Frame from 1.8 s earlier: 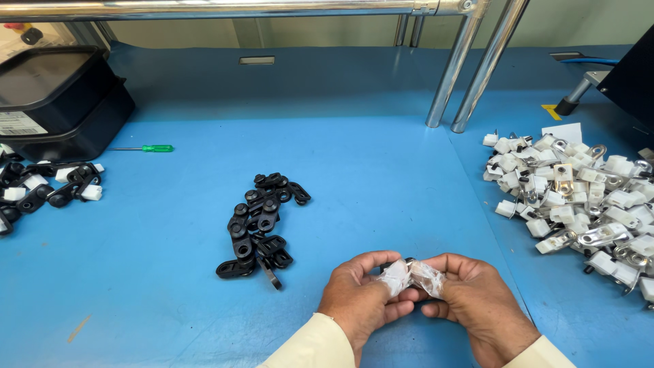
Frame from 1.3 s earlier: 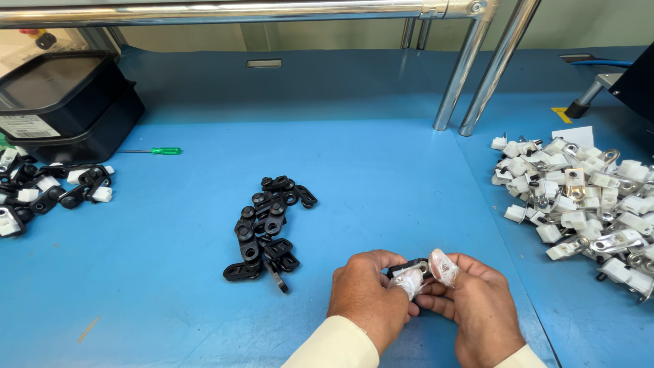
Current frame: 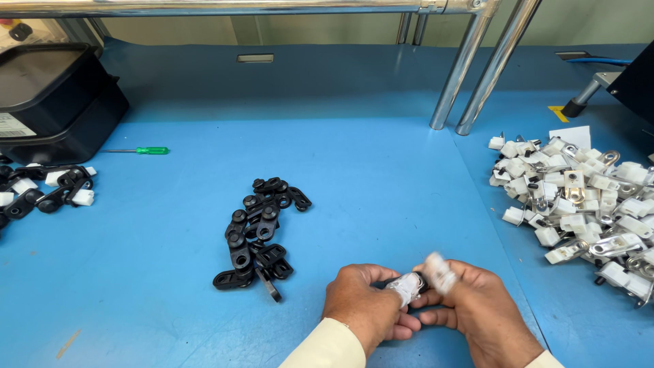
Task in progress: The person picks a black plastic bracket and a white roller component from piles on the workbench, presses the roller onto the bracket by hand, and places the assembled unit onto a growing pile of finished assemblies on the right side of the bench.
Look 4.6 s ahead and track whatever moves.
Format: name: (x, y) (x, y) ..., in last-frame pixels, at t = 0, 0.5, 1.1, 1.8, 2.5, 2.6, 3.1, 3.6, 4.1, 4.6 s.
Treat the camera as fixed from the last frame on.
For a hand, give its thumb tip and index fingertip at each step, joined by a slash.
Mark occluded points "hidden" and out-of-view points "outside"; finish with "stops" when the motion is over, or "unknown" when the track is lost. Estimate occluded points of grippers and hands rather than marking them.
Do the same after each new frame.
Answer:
black bracket with white roller assembly: (413, 284) (415, 282) (408, 276) (411, 272) (394, 261) (394, 262) (181, 206) hidden hidden hidden
black plastic bracket: (269, 285) (269, 285) (269, 285) (269, 285) (269, 285) (269, 285) (269, 285) (269, 285) (269, 285) (301, 211)
left hand: (406, 286)/(399, 282) (406, 281)/(406, 282) (400, 269)/(405, 281) (392, 287)/(398, 265) (386, 271)/(377, 258) (381, 275)/(378, 251) (169, 230)/(165, 208) (109, 218)/(102, 201) (269, 264)/(280, 241) (292, 217)/(294, 208)
right hand: (433, 260)/(417, 282) (440, 244)/(415, 268) (420, 291)/(419, 254) (433, 271)/(420, 256) (420, 276)/(414, 255) (419, 267)/(411, 254) (408, 278)/(400, 268) (402, 278)/(397, 268) (394, 281)/(389, 272) (398, 285)/(386, 274)

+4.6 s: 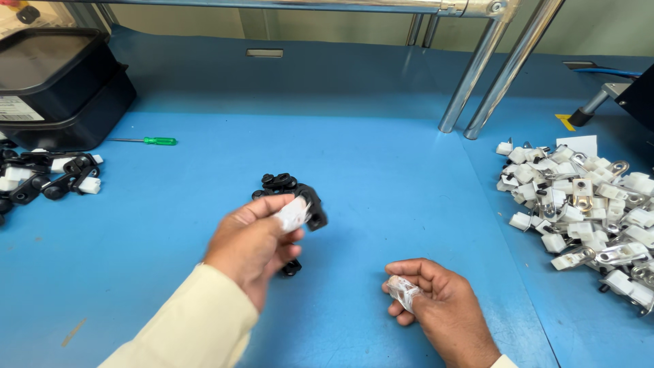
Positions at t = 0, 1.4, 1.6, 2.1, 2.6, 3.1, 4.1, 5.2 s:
black plastic bracket: (312, 208) (387, 297) (388, 298) (388, 298) (405, 281) (398, 284) (400, 285) (416, 305)
white roller with metal plate: (570, 260) (495, 273) (496, 269) (472, 268) (455, 262) (448, 262) (434, 268) (425, 284)
left hand: (298, 214)/(300, 205) (366, 298)/(378, 270) (366, 299)/(380, 275) (386, 294)/(383, 272) (399, 282)/(400, 267) (388, 273)/(384, 266) (386, 272)/(380, 273) (394, 287)/(390, 287)
right hand: (399, 285)/(387, 275) (499, 285)/(506, 255) (502, 285)/(506, 246) (477, 283)/(467, 254) (459, 280)/(455, 238) (445, 272)/(447, 245) (435, 279)/(433, 244) (427, 296)/(429, 266)

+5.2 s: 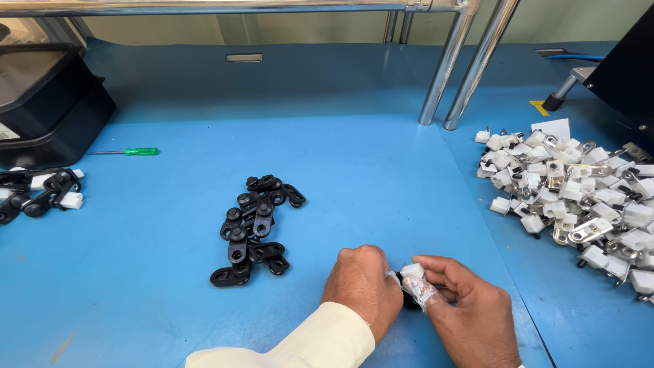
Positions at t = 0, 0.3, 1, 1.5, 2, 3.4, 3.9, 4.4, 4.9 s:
black plastic bracket: (407, 295) (405, 296) (397, 305) (396, 306) (387, 287) (384, 279) (383, 282) (376, 276) (378, 270)
white roller with metal plate: (413, 274) (410, 274) (400, 283) (399, 281) (396, 279) (394, 276) (394, 284) (386, 276) (385, 268)
left hand: (387, 280)/(382, 281) (387, 280)/(382, 281) (379, 281)/(379, 281) (381, 281)/(382, 274) (384, 298)/(381, 275) (389, 297)/(377, 284) (378, 312)/(378, 300) (389, 295)/(371, 286) (388, 293)/(377, 264)
right hand: (420, 286)/(419, 257) (412, 286)/(416, 258) (410, 296)/(399, 265) (401, 288)/(398, 276) (408, 284)/(400, 266) (405, 272)/(395, 266) (403, 265)/(395, 275) (399, 261)/(393, 263) (400, 267)/(396, 278)

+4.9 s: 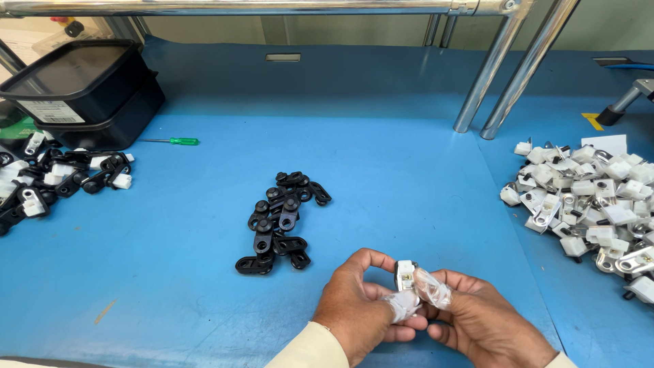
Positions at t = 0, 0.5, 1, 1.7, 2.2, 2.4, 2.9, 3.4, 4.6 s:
black plastic bracket: (399, 276) (400, 280) (393, 272) (404, 269) (403, 269) (404, 266) (410, 271) (407, 265) (403, 267)
white roller with metal plate: (406, 275) (408, 279) (393, 272) (407, 270) (404, 269) (406, 266) stops
left hand: (407, 300)/(397, 270) (408, 308)/(406, 267) (385, 297)/(392, 258) (402, 297)/(406, 257) (399, 295)/(400, 258) (401, 290)/(402, 255) (408, 285)/(405, 255) (409, 277)/(402, 250) (409, 290)/(393, 251)
right hand: (421, 275)/(416, 287) (422, 270)/(410, 285) (433, 299)/(415, 274) (425, 275)/(412, 281) (426, 269)/(412, 279) (432, 269)/(413, 283) (439, 269)/(420, 280) (439, 266)/(417, 277) (436, 278)/(420, 275)

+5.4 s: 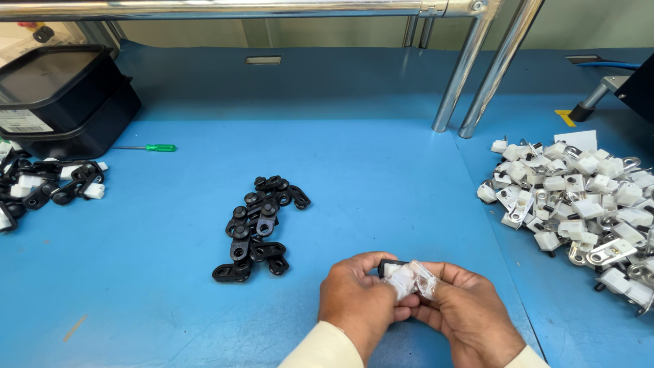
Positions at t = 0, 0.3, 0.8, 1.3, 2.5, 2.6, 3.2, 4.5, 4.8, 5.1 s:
black plastic bracket: (389, 267) (398, 262) (400, 262) (413, 265) (408, 262) (408, 262) (414, 264) (55, 214) stops
white roller with metal plate: (394, 271) (397, 267) (401, 268) (412, 270) (406, 267) (406, 267) (418, 266) (49, 204) stops
left hand: (392, 282)/(400, 260) (396, 279)/(390, 252) (400, 278)/(398, 262) (405, 281)/(409, 276) (393, 280)/(401, 277) (391, 280)/(400, 276) (414, 297)/(397, 246) (239, 181)/(242, 171) (312, 203)/(322, 191) (307, 219)/(308, 199)
right hand: (420, 271)/(409, 270) (432, 266)/(415, 265) (428, 269)/(417, 267) (446, 256)/(426, 267) (432, 276)/(416, 285) (431, 274)/(415, 285) (440, 268)/(429, 261) (421, 286)/(410, 276) (412, 284)/(405, 280) (500, 207)/(492, 182)

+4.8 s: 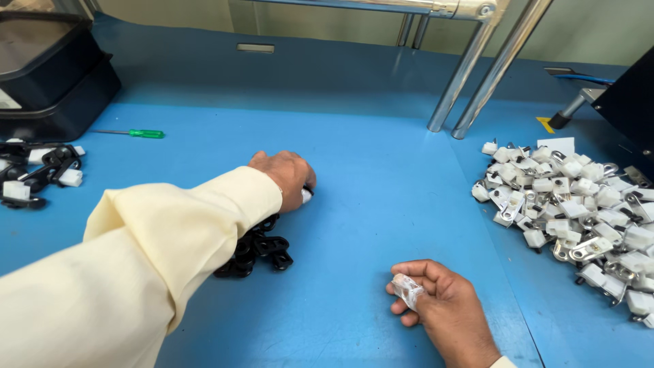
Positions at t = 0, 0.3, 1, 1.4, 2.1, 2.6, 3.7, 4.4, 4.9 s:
black plastic bracket: (301, 193) (303, 196) (382, 266) (381, 270) (414, 287) (412, 285) (407, 284) (402, 271) (397, 279)
white roller with metal plate: (480, 192) (480, 191) (438, 227) (423, 225) (424, 265) (415, 268) (409, 268) (410, 272) (407, 273)
left hand: (304, 198)/(313, 186) (298, 214)/(298, 194) (376, 253)/(374, 248) (368, 265)/(365, 253) (393, 272)/(388, 277) (388, 272)/(382, 275) (390, 281)/(389, 264) (389, 282)/(374, 280) (384, 294)/(383, 275)
right hand: (401, 279)/(394, 275) (483, 206)/(476, 182) (447, 234)/(442, 213) (432, 236)/(425, 211) (426, 278)/(423, 255) (413, 282)/(417, 256) (420, 279)/(405, 253) (405, 280)/(399, 262) (406, 266)/(396, 266)

